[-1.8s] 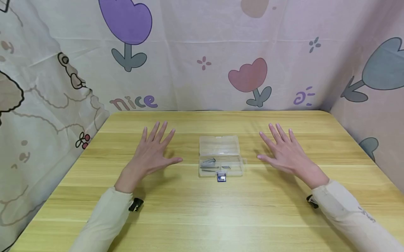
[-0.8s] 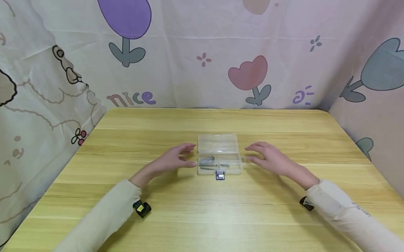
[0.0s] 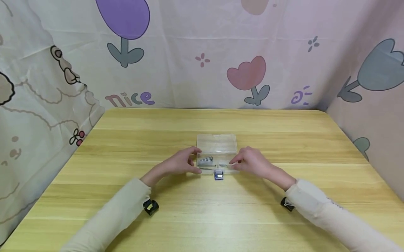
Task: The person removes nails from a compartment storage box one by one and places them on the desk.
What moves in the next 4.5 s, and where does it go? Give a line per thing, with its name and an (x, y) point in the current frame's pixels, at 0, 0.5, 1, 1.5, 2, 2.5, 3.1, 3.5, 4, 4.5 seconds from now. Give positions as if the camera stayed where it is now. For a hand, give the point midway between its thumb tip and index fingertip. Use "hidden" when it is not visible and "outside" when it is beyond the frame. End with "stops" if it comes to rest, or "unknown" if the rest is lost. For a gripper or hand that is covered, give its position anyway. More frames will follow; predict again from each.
short silver nail: hidden hidden hidden hidden hidden (225, 160) (239, 145) stops
right hand: (229, 167) (223, 170) (221, 170) (222, 171) (223, 172) (225, 162) (238, 146) stops

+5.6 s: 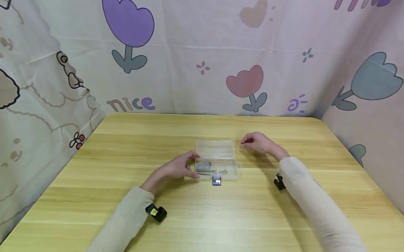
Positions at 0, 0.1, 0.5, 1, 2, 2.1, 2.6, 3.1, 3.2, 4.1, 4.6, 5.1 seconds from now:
short silver nail: (222, 171) (222, 171) (222, 171) (222, 171) hidden hidden hidden hidden hidden (230, 163) (233, 157) (240, 151)
right hand: (238, 147) (238, 148) (232, 161) (227, 172) (221, 175) (221, 176) (222, 176) (224, 176) (224, 175) (228, 165) (231, 160) (238, 152)

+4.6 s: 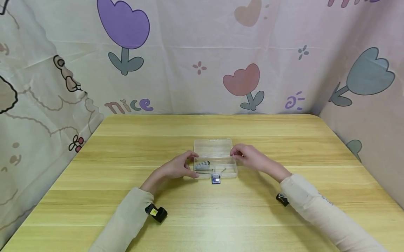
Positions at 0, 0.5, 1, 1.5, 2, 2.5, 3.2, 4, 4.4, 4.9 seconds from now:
short silver nail: (231, 156) (238, 149) stops
right hand: (229, 158) (236, 151) (239, 150) (238, 152) (237, 152) (237, 152) (237, 152) (238, 151) (234, 153) (227, 165)

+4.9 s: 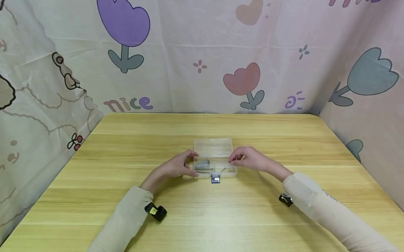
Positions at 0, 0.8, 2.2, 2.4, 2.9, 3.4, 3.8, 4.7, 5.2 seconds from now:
short silver nail: (223, 169) (222, 170) hidden hidden (228, 157) (235, 152) (241, 149) (239, 155) (238, 155)
right hand: (227, 164) (220, 172) (219, 174) (220, 170) (225, 160) (233, 153) (242, 152) (235, 156) (235, 156)

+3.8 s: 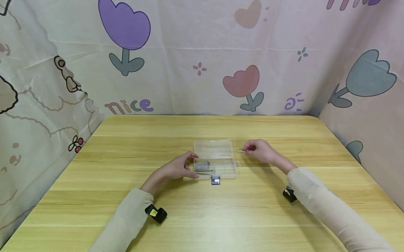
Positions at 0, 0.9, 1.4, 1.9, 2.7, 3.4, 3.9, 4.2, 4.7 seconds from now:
right hand: (241, 153) (235, 157) (235, 157) (235, 157) (230, 158) (213, 170) (204, 172) stops

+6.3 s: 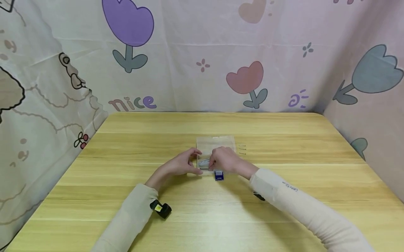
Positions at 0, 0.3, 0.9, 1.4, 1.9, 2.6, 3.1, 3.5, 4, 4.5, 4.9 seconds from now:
long silver nail: (206, 169) (207, 169) (206, 169) (206, 167) (207, 155) (222, 145) (239, 140) (249, 138) (254, 142) stops
right hand: (206, 171) (206, 171) (206, 171) (206, 171) (208, 158) (221, 147) (239, 140) (249, 139) (256, 143) stops

